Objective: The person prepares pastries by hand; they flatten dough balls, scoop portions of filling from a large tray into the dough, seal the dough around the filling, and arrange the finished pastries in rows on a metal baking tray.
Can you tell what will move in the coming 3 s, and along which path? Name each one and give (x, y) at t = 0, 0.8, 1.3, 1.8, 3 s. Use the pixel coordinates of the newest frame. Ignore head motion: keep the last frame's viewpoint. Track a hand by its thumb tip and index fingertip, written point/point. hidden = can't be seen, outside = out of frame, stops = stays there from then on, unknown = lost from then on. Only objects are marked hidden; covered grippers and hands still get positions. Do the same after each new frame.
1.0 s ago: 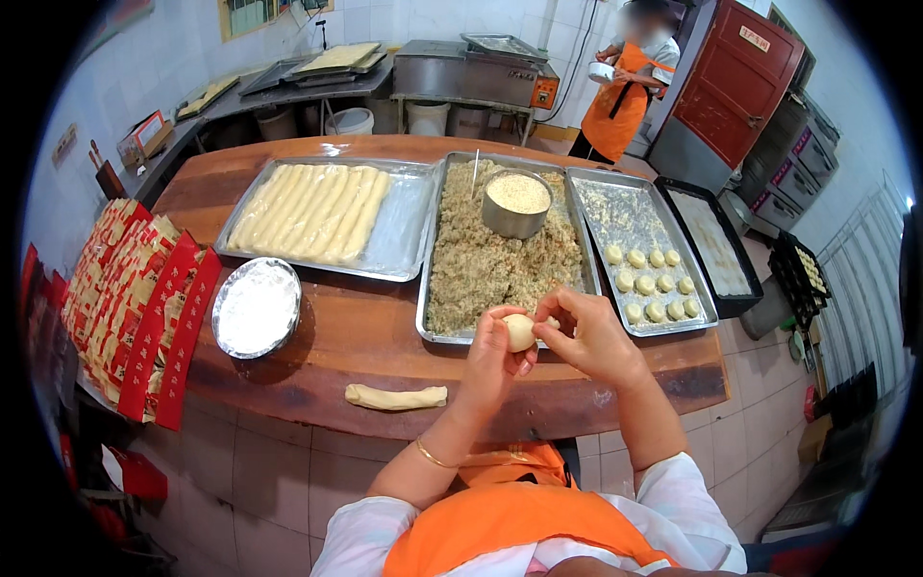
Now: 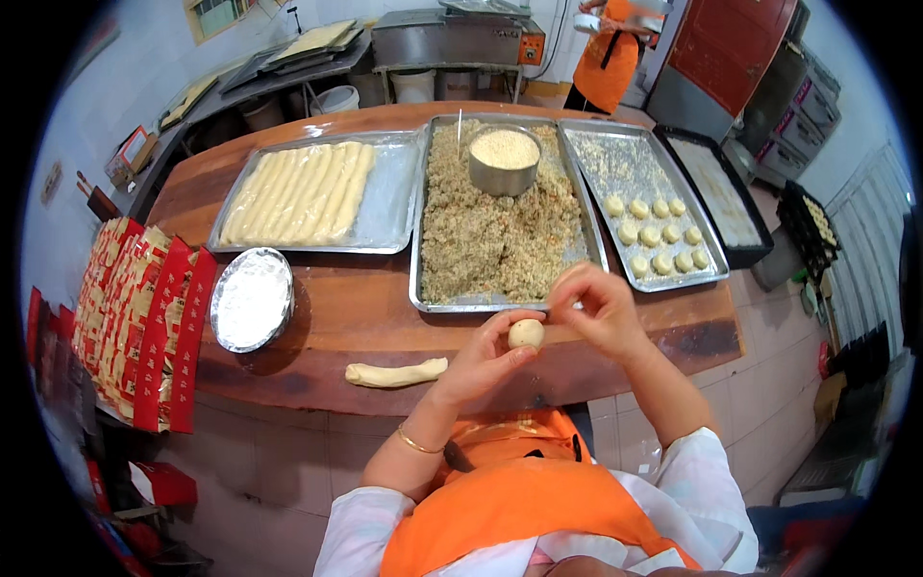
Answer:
round filled dough ball: (526, 335) (502, 373) (491, 377) (489, 365) (601, 228)
small dough scrap: (577, 306) (547, 347) stops
left hand: (535, 353)/(540, 316) (529, 334)/(526, 314) (512, 346)/(519, 317) (508, 344)/(507, 311) (494, 291)/(512, 279)
right hand: (555, 313)/(559, 305) (600, 360)/(601, 351) (597, 364)/(598, 358) (613, 371)/(610, 364) (599, 234)/(608, 208)

